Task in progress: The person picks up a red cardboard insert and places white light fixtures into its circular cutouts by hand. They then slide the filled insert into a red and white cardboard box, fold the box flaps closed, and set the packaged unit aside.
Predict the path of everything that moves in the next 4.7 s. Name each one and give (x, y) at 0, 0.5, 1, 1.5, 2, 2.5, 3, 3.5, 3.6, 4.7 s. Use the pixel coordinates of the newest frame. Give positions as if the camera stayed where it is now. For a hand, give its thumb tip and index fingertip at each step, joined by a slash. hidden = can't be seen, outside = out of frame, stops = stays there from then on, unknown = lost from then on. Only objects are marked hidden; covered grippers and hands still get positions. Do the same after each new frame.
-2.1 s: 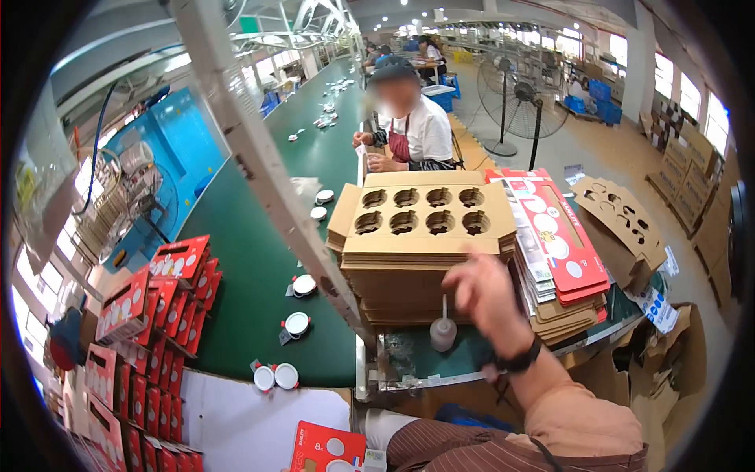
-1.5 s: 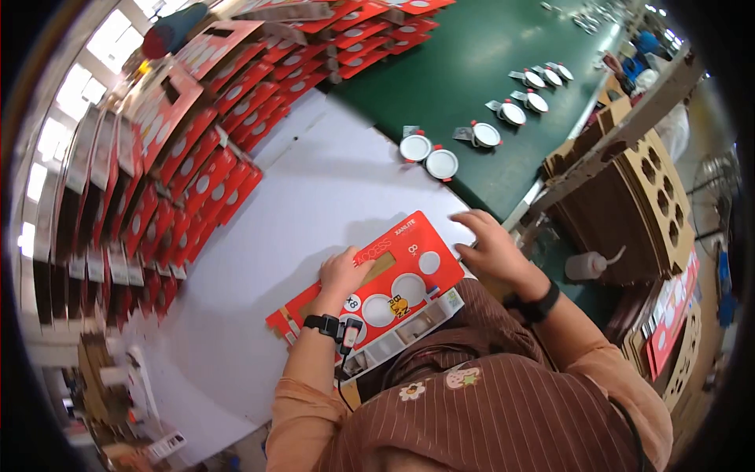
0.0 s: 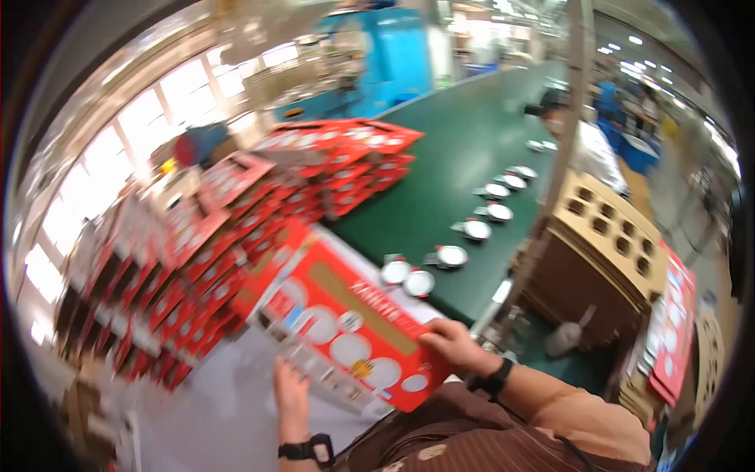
red and white Xanlite cardboard box: (342, 324) (434, 225) (470, 163) stops
red cardboard insert with eight cutouts: (613, 230) (613, 230) (613, 230) (610, 224) (619, 187) (548, 346) (352, 380) (385, 419) (378, 417) (344, 399)
left hand: (281, 362)/(288, 352) (340, 390)/(330, 380) (341, 390)/(334, 381) (337, 389)/(332, 382) (335, 388)/(331, 380) (454, 394)/(424, 327) (290, 363)/(273, 338) (362, 395)/(364, 377) (353, 388)/(354, 371) (340, 393)/(332, 378)
right hand: (425, 335)/(424, 333) (473, 246)/(471, 250) (444, 249)/(442, 243) (603, 266)/(607, 241) (648, 215)/(650, 218) (633, 368)/(634, 355) (449, 370)/(466, 312) (413, 389)/(407, 393) (415, 371)/(410, 370) (420, 288)/(423, 289)

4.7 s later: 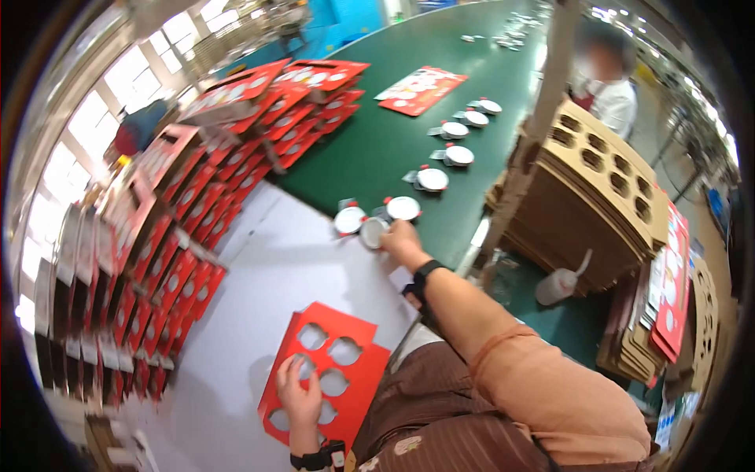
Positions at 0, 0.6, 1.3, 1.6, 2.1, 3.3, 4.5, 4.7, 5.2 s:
round white light fixture: (374, 232) (410, 362) (354, 375) (355, 381) (350, 384) (356, 392) (350, 395) (350, 395) (362, 385)
translucent plastic squeeze bottle: (557, 286) (557, 286) (557, 286) (557, 286) (557, 286) (557, 286) (518, 249) stops
left hand: (312, 376)/(300, 361) (408, 366)/(402, 340) (351, 376)/(344, 361) (354, 385)/(350, 371) (348, 385)/(344, 377) (354, 395)/(347, 380) (351, 397)/(339, 382) (351, 397)/(339, 381) (360, 390)/(357, 371)
right hand: (385, 239)/(389, 238) (435, 361)/(436, 349) (605, 291)/(606, 285) (609, 278)/(617, 273) (598, 284)/(602, 281) (540, 316)/(542, 314) (507, 262)/(526, 242) (506, 266)/(526, 246) (515, 299)/(524, 280)

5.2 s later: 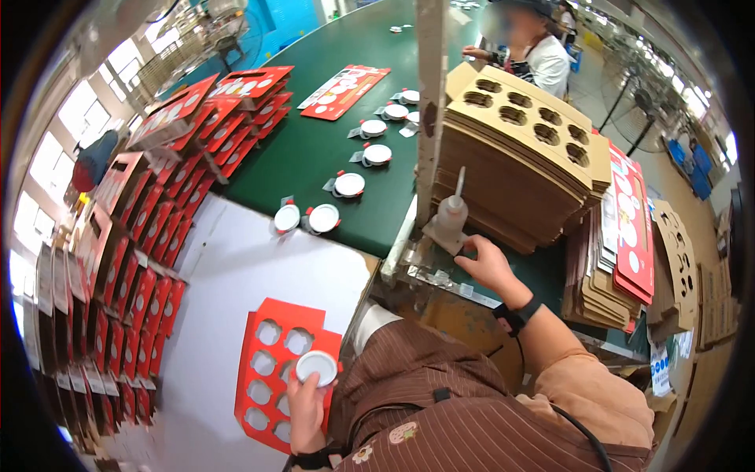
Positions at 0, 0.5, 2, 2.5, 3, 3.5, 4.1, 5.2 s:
red cardboard insert with eight cutouts: (283, 374) (283, 374) (283, 374) (283, 374) (280, 373) (286, 371) (298, 377) (303, 383)
round white light fixture: (316, 368) (325, 329) (351, 376) (327, 360) (342, 325) (302, 324) (310, 331) (335, 352)
left hand: (315, 373)/(310, 356) (313, 349)/(278, 326) (342, 388)/(328, 363) (329, 368)/(312, 345) (257, 353)/(260, 357) (284, 347)/(284, 349) (306, 344)/(307, 349) (331, 361)/(318, 352)
right hand: (454, 263)/(462, 243) (333, 334)/(320, 319) (340, 362)/(337, 358) (350, 363)/(341, 346) (341, 322)/(338, 313) (301, 325)/(301, 308) (313, 327)/(306, 316) (339, 351)/(335, 335)

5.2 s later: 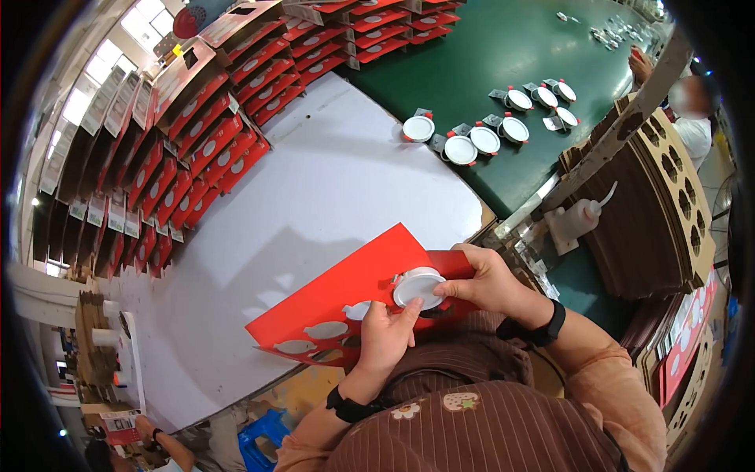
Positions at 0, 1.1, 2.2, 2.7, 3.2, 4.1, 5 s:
red cardboard insert with eight cutouts: (360, 304) (363, 301) (308, 270) (308, 270) (308, 270) (312, 278) (326, 284)
round white light fixture: (419, 289) (416, 280) (330, 229) (330, 229) (330, 229) (338, 229) (358, 237)
round white light fixture: (418, 129) (418, 129) (386, 142) (397, 282) (432, 335) (374, 258) (385, 271)
left hand: (417, 299)/(403, 282) (410, 285)/(403, 288) (328, 278)/(314, 258) (388, 289)/(380, 263) (408, 338)/(413, 292) (338, 273)/(337, 270) (384, 284)/(380, 282)
right hand: (436, 293)/(437, 273) (434, 271)/(441, 259) (393, 146)/(402, 129) (410, 278)/(398, 258) (429, 305)/(424, 307) (383, 260)/(388, 242) (395, 259)/(407, 253)

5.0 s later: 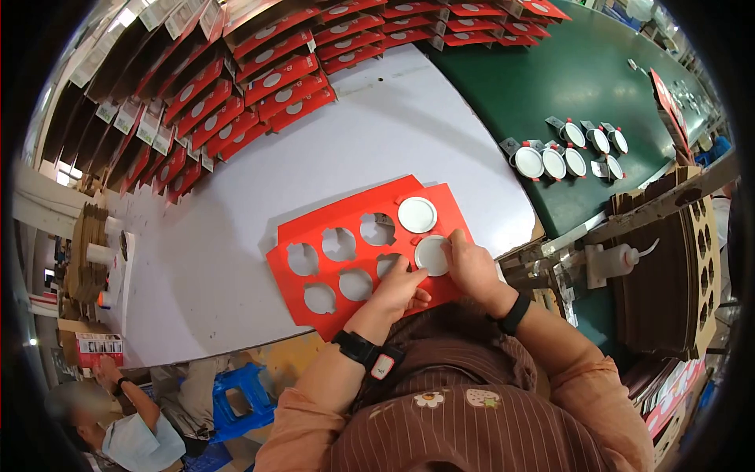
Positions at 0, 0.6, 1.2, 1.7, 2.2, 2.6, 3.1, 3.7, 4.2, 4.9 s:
red cardboard insert with eight cutouts: (366, 254) (376, 253) (381, 219) (382, 219) (382, 219) (382, 219) (389, 227) (397, 259) (397, 261) (403, 262)
round white light fixture: (416, 215) (431, 220) (430, 184) (431, 184) (431, 184) (431, 184) (429, 193) (448, 209) stops
round white light fixture: (433, 256) (439, 265) (436, 225) (438, 223) (438, 223) (438, 223) (436, 228) hidden hidden hidden
round white light fixture: (528, 163) (528, 163) (527, 164) (511, 156) (471, 256) (458, 276) (474, 251) (424, 237) (414, 235) (412, 236)
left hand: (429, 269)/(423, 266) (434, 276)/(416, 265) (429, 240)/(401, 225) (411, 257)/(398, 228) (457, 263)/(463, 222) (453, 288)/(449, 247) (360, 198)/(358, 205) (388, 256)/(378, 244) (400, 260)/(391, 243) (405, 255)/(396, 246)
right hand: (446, 247)/(459, 245) (457, 265)/(467, 247) (533, 173)/(538, 187) (514, 168)/(526, 167) (474, 263)/(492, 242) (471, 283)/(476, 258) (481, 251)/(482, 241) (434, 234)/(444, 228) (429, 231)/(435, 226) (426, 233)/(428, 220)

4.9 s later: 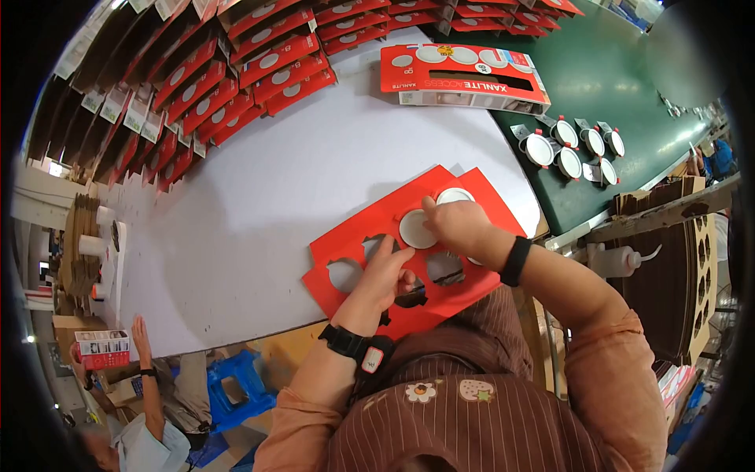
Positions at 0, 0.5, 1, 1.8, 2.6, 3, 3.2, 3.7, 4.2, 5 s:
red cardboard insert with eight cutouts: (407, 254) (390, 242) (379, 219) (379, 219) (387, 225) (385, 227) (387, 227) (387, 228) (390, 230) (399, 222)
round white light fixture: (455, 199) (434, 201) (424, 176) (424, 176) (437, 186) (437, 187) (438, 187) (436, 186) (437, 183) (450, 182)
round white light fixture: hidden (454, 242) (441, 216) (441, 216) (462, 215) stops
round white light fixture: (419, 229) (394, 219) (383, 190) (383, 190) (397, 199) (397, 200) (398, 200) (397, 201) (399, 201) (408, 196)
round white light fixture: (538, 150) (538, 150) (527, 153) (465, 273) (415, 234) (414, 241) (417, 241) (416, 242) (418, 241) (422, 239)
left hand: (411, 249)/(400, 238) (384, 231)/(375, 229) (364, 216)/(343, 197) (453, 285)/(456, 251) (389, 251)/(385, 242) (396, 257)/(388, 244) (401, 260)/(396, 247) (406, 264)/(397, 246) (410, 263)/(404, 249) (410, 256)/(401, 248)
right hand: (433, 225)/(435, 212) (499, 188)/(505, 187) (529, 155)/(549, 152) (471, 287)/(475, 256) (423, 232)/(433, 220) (427, 234)/(436, 228) (430, 232)/(439, 229) (432, 236)/(438, 230) (439, 243)/(443, 234) (471, 253)/(464, 238)

